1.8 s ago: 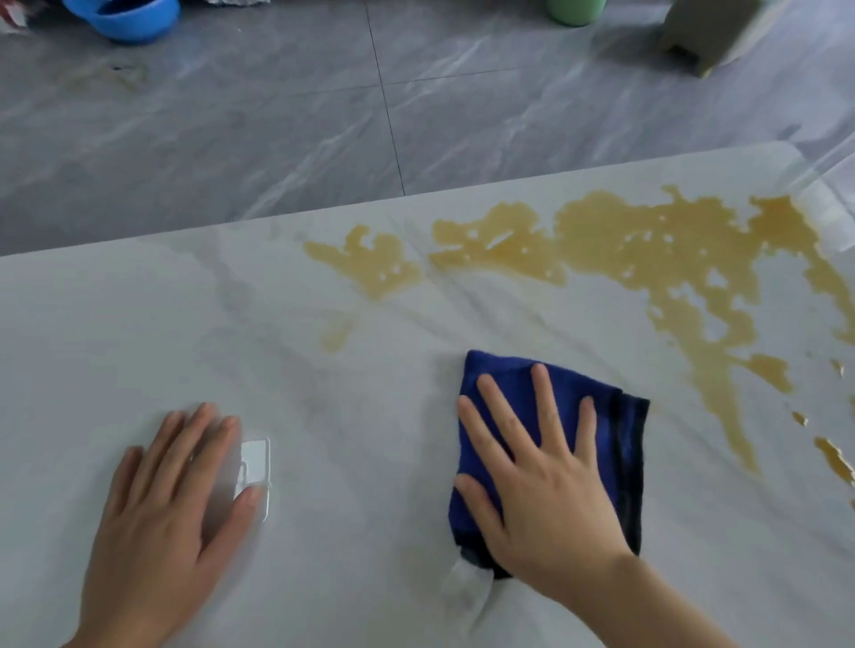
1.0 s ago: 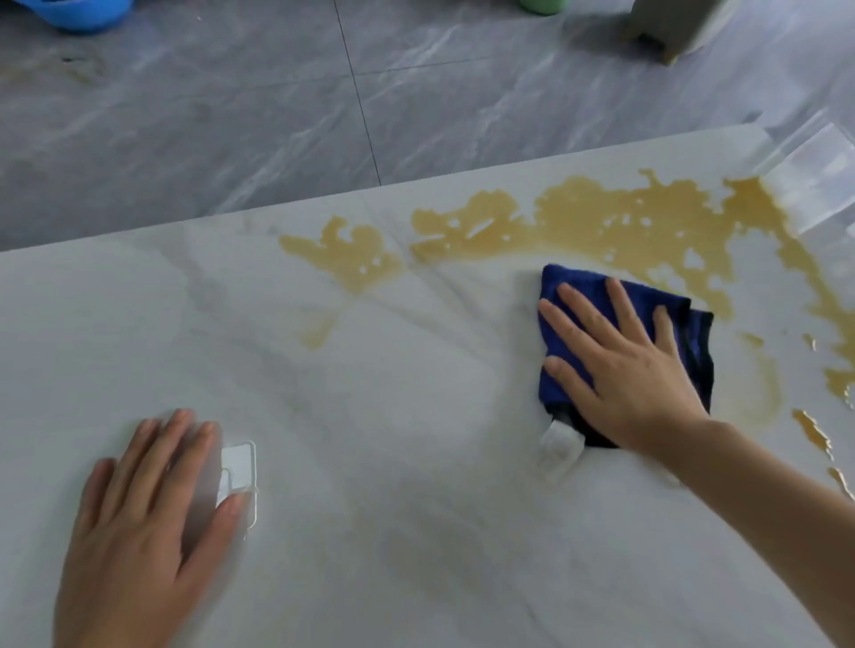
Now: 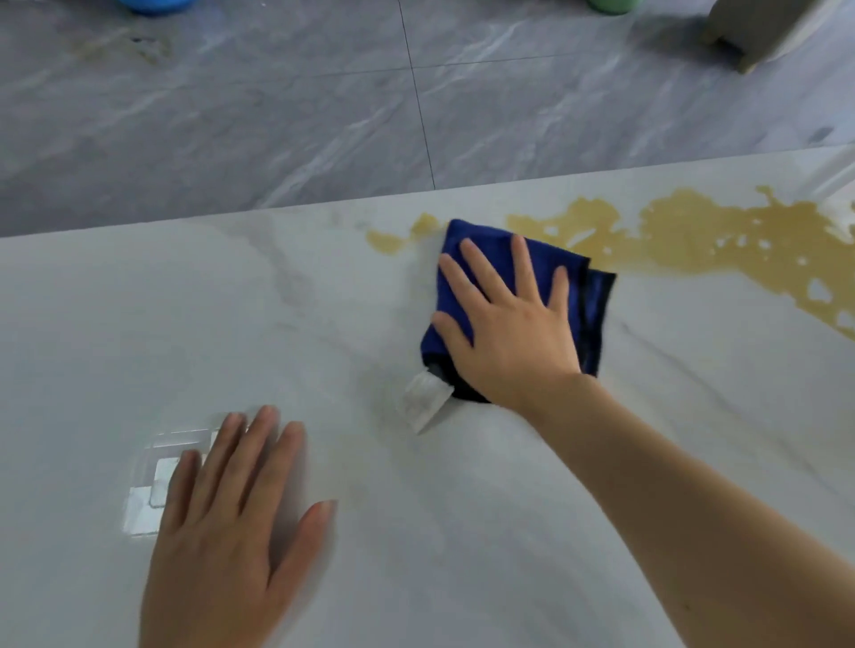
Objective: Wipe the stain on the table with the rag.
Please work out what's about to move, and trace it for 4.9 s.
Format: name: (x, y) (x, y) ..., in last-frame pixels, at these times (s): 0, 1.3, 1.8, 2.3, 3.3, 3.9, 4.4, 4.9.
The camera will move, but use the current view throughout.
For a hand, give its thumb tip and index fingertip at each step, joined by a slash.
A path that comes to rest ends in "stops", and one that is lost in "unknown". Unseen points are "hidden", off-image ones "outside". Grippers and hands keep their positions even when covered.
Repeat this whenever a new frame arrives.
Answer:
blue rag with black trim: (516, 310) (519, 308) (609, 326) (734, 292) (760, 361) (754, 367) (755, 368) (805, 304)
left hand: (327, 490)/(297, 429) (323, 486)/(302, 426) (325, 491)/(295, 436) (327, 492)/(297, 429) (332, 496)/(322, 412) (621, 341)/(568, 293) (649, 330)/(612, 286) (652, 336)/(610, 290)
right hand: (439, 311)/(448, 248) (440, 309)/(451, 248) (527, 325)/(540, 264) (653, 273)/(670, 224) (668, 356)/(690, 290) (665, 358)/(667, 290) (685, 358)/(670, 291) (726, 287)/(730, 233)

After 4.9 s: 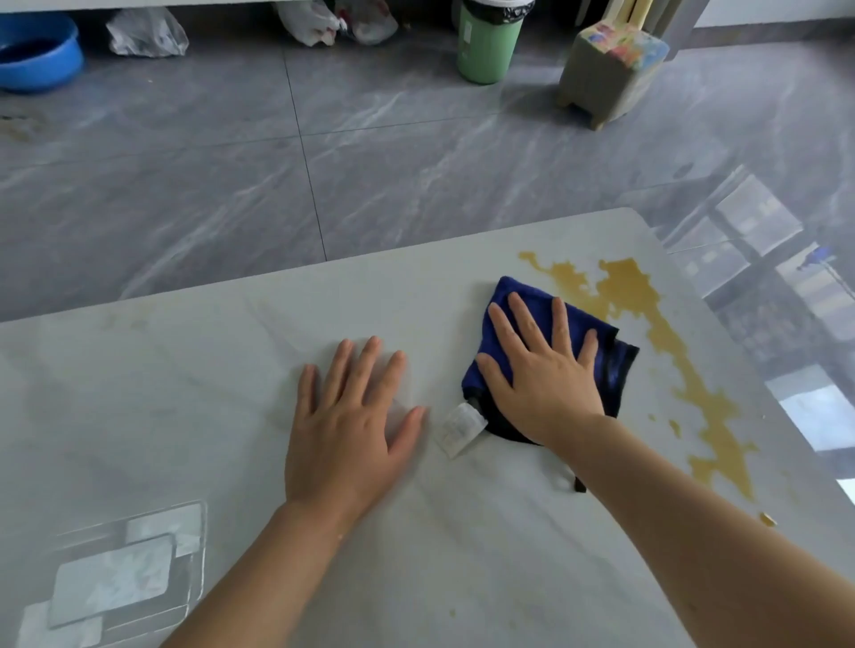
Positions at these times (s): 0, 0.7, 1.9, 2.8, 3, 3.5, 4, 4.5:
blue rag with black trim: (549, 361) (580, 303) (615, 349) (639, 520) (542, 517) outside outside outside
left hand: (413, 408)/(394, 362) (422, 398)/(391, 367) (426, 396)/(389, 363) (415, 410)/(388, 358) stops
right hand: (482, 352)/(493, 299) (517, 301)/(519, 255) (549, 346)/(542, 296) (550, 541)/(545, 460) (470, 543)/(459, 466) outside/(390, 645) outside outside/(576, 613)

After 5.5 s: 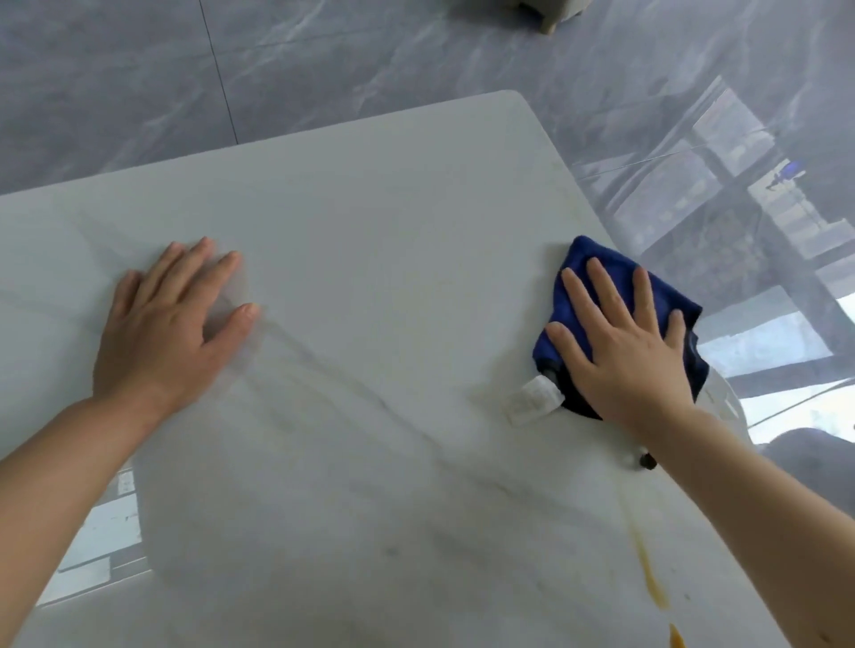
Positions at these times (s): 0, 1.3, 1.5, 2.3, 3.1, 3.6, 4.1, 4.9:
blue rag with black trim: (621, 331) (481, 593) outside outside outside (646, 593) (662, 489) (714, 628)
left hand: (246, 306)/(230, 254) (252, 303)/(236, 248) (249, 303)/(232, 249) (277, 567)/(274, 474) outside outside outside outside
right hand: (552, 319)/(566, 267) (380, 630)/(387, 517) outside/(248, 621) outside/(415, 572) outside/(441, 579) (559, 604)/(550, 507) (580, 491)/(572, 415) (616, 628)/(610, 529)

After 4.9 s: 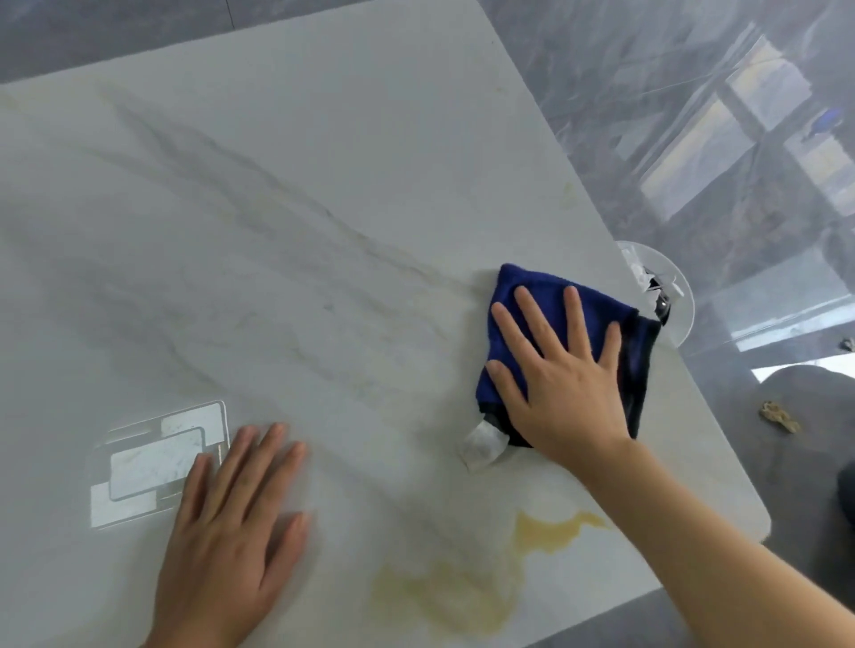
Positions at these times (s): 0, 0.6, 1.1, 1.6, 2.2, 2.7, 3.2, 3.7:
blue rag with black trim: (568, 358) (471, 473) (459, 528) (533, 506) (608, 551) (687, 500) (650, 428) (613, 446)
right hand: (492, 358)/(501, 302) (389, 490)/(395, 417) (374, 551)/(387, 470) (455, 507)/(469, 437) (517, 548)/(535, 480) (608, 492)/(619, 423) (577, 411)/(581, 354) (533, 440)/(538, 378)

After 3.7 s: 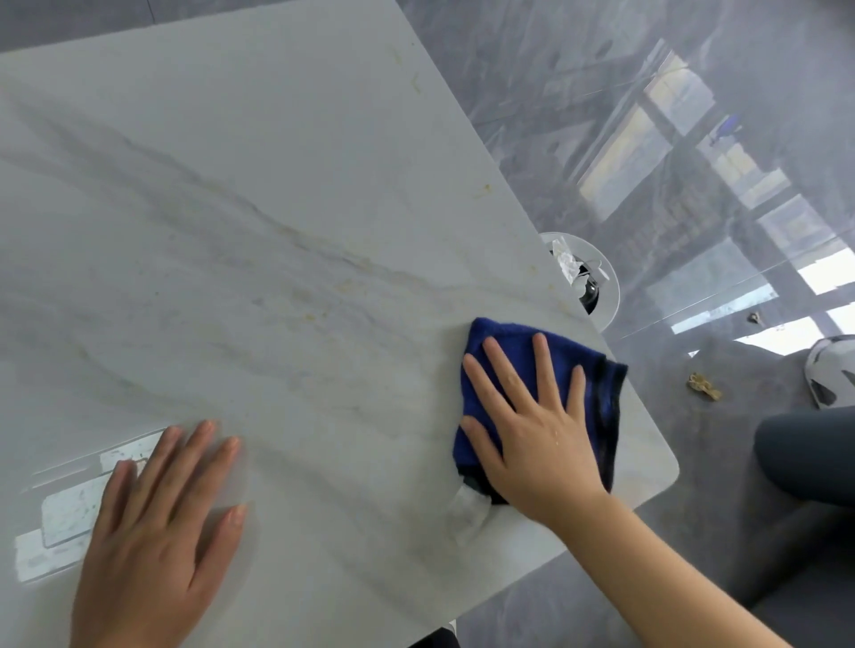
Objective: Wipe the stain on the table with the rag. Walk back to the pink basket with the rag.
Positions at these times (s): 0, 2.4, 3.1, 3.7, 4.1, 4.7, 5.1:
blue rag with black trim: (538, 412) outside hidden hidden outside outside outside
left hand: (242, 492)/(232, 444) outside unknown

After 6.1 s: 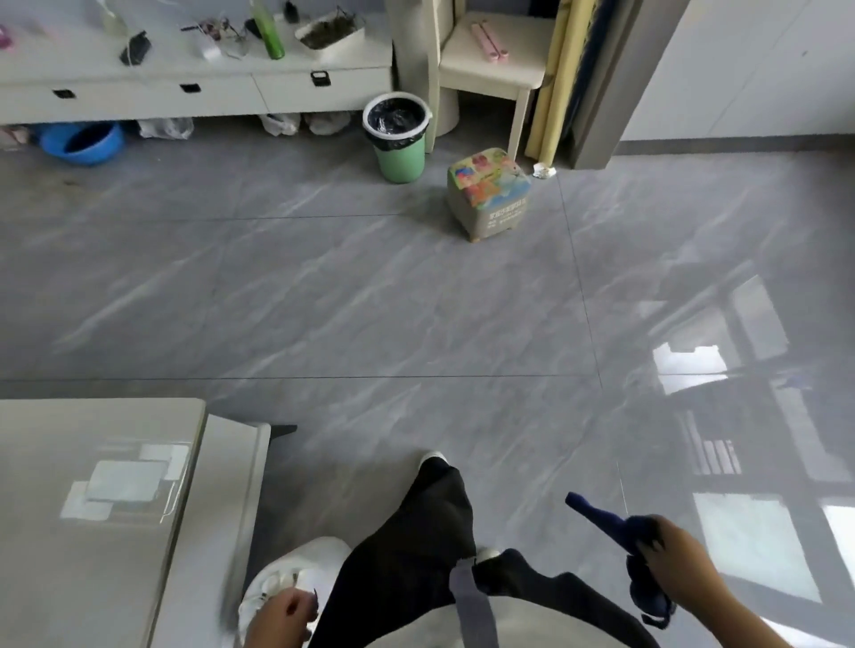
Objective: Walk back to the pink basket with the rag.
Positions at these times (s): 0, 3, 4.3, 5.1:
blue rag with black trim: (635, 541) hidden outside hidden

